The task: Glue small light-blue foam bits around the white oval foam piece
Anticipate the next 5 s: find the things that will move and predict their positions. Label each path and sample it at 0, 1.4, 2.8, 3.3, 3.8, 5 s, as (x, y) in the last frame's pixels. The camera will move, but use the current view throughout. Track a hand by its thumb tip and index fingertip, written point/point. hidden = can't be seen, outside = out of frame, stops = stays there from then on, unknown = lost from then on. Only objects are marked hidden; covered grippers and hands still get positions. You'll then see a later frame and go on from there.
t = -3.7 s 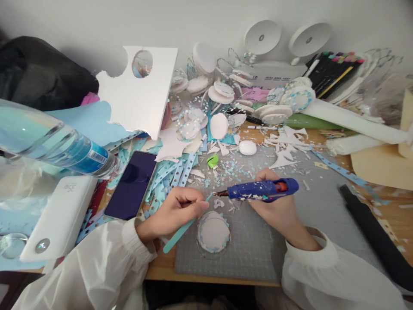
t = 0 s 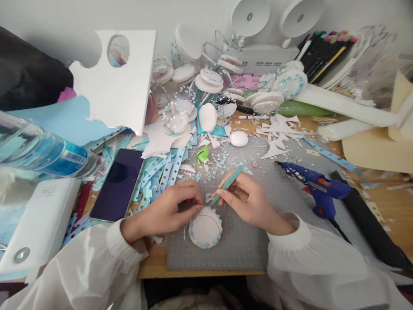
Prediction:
teal tweezers: (226, 185) (239, 174) (260, 160) (247, 165) (242, 169) (235, 183)
left hand: (202, 205)/(202, 211) (202, 208)/(202, 214) (202, 209)/(196, 215) (203, 205)/(196, 214) (202, 193)/(205, 201) (199, 187)/(201, 185)
right hand: (218, 190)/(222, 191) (234, 176)/(236, 176) (243, 159)/(251, 155) (235, 164)/(238, 166) (231, 166)/(233, 168) (225, 185)/(232, 185)

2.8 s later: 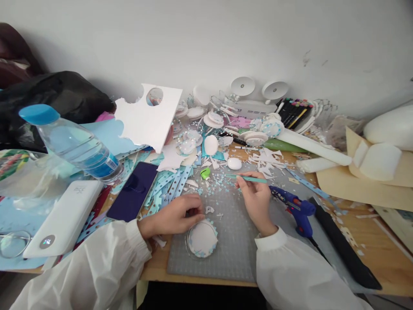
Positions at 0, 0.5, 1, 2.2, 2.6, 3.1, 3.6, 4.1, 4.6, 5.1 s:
teal tweezers: (250, 179) (241, 183) (237, 186) (231, 194) (233, 189) (247, 173) (237, 184) (230, 193) (234, 188) (231, 192)
left hand: (204, 216)/(199, 220) (205, 212)/(199, 219) (205, 201)/(207, 210) (203, 197)/(204, 196) (204, 197)/(205, 202) (202, 192)/(200, 198) (202, 193)/(202, 187) (202, 194)/(202, 197) (202, 196)/(203, 199) (203, 197)/(204, 200)
right hand: (238, 178)/(244, 176) (232, 182)/(234, 183) (229, 183)/(230, 185) (223, 196)/(229, 195) (227, 191)/(233, 190) (252, 173)/(255, 182) (233, 185)/(238, 186) (224, 195)/(229, 194) (229, 188)/(233, 188) (224, 191)/(229, 193)

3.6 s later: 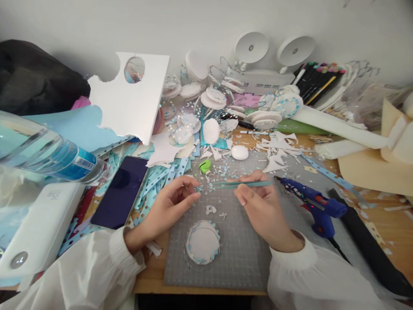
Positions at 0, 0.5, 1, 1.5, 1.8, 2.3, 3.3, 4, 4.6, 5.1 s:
blue hot glue gun: (319, 201) (319, 201) (319, 201) (319, 201) (319, 201) (319, 201) (319, 201) (319, 201) (343, 178) (261, 184)
teal tweezers: (244, 184) (235, 196) (241, 188) (236, 192) (235, 192) (235, 192) (199, 239) (171, 229) (172, 227) (174, 231)
small light-blue foam bit: hidden (200, 196) (202, 197) (204, 198) (204, 198) (204, 199) (194, 192) (192, 192) (195, 192) (198, 192)
left hand: (201, 195)/(199, 186) (199, 196)/(200, 200) (200, 199)/(201, 201) (201, 199)/(203, 203) (201, 200)/(203, 203) (202, 200)/(203, 203) (193, 193)/(191, 214) (193, 196)/(184, 218) (194, 198)/(183, 219) (197, 202)/(186, 224)
right hand: (240, 186)/(246, 185) (227, 199)/(234, 198) (234, 189)/(239, 188) (228, 193)/(234, 194) (229, 192)/(233, 193) (228, 192)/(234, 194) (198, 230)/(185, 239) (325, 218)/(340, 212) (298, 188)/(327, 202) (249, 193)/(262, 208)

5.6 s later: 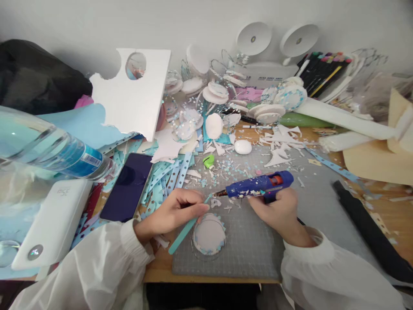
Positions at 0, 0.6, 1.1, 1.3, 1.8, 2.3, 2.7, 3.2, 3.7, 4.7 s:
blue hot glue gun: (261, 185) (261, 186) (278, 180) (320, 172) (322, 184) (325, 193) stops
teal tweezers: (187, 228) (187, 230) (187, 229) (186, 229) (186, 233) (187, 233) (189, 232) (252, 193) (234, 184) (230, 188)
small light-blue foam bit: (212, 195) (211, 197) (209, 196) (207, 193) (203, 193) (203, 192) (201, 191) (208, 199) (216, 207) (215, 211)
left hand: (210, 206)/(195, 225) (211, 208)/(195, 227) (209, 206)/(195, 226) (207, 204)/(197, 224) (206, 202)/(204, 223) (205, 201)/(205, 221) (203, 197)/(185, 214) (203, 192)/(204, 210) (201, 214)/(204, 217) (207, 213)/(203, 219)
right hand: (250, 191)/(265, 208) (250, 192)/(266, 209) (264, 184)/(275, 198) (294, 178)/(314, 191) (301, 187)/(328, 186) (312, 194)/(334, 188) (212, 222)/(198, 217) (233, 191)/(231, 189) (227, 188)/(228, 190) (224, 192)/(225, 194)

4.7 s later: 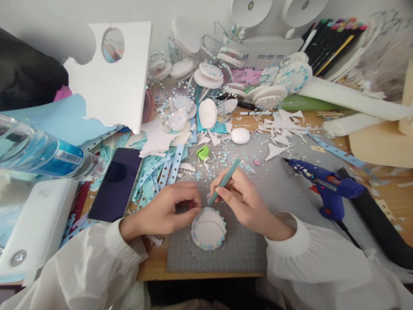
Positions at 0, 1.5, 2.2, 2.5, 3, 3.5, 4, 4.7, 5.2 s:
teal tweezers: (224, 182) (229, 184) (240, 177) (231, 185) (265, 157) (237, 169) (232, 171) (236, 173) (240, 169)
white oval foam piece with blue trim and wire loops: (208, 229) (208, 228) (206, 230) (206, 230) (206, 230) (200, 230) (204, 230) (205, 222) (205, 221)
left hand: (200, 209)/(196, 216) (200, 209)/(195, 217) (200, 197)/(202, 189) (197, 191)/(197, 194) (185, 178)/(187, 180) (197, 207)/(203, 204) (195, 190)/(202, 183) (195, 191)/(198, 191) (193, 185)/(196, 185)
right hand: (217, 186)/(219, 189) (222, 190)/(221, 192) (233, 183)/(235, 177) (222, 193)/(224, 187) (254, 160)/(256, 156) (229, 173)/(231, 173) (222, 177)/(221, 175) (233, 173)/(231, 174) (235, 169)/(232, 177)

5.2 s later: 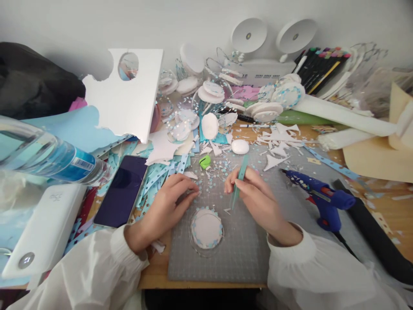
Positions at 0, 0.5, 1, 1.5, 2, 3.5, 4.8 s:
teal tweezers: (240, 179) (227, 195) (228, 199) (234, 238) (237, 216) (237, 187) (239, 183)
white oval foam piece with blue trim and wire loops: (207, 228) (205, 228) (206, 229) (206, 229) (205, 229) (223, 216) (207, 234)
left hand: (197, 193)/(199, 193) (206, 206)/(203, 205) (205, 212)/(204, 212) (206, 210)/(205, 207) (204, 211)/(207, 209) (165, 168)/(154, 150) (208, 213)/(209, 215)
right hand: (236, 179)/(233, 186) (210, 206)/(213, 211) (212, 209)/(215, 216) (221, 217)/(212, 211) (218, 210)/(218, 205) (220, 197)/(222, 194) (237, 170)/(234, 186)

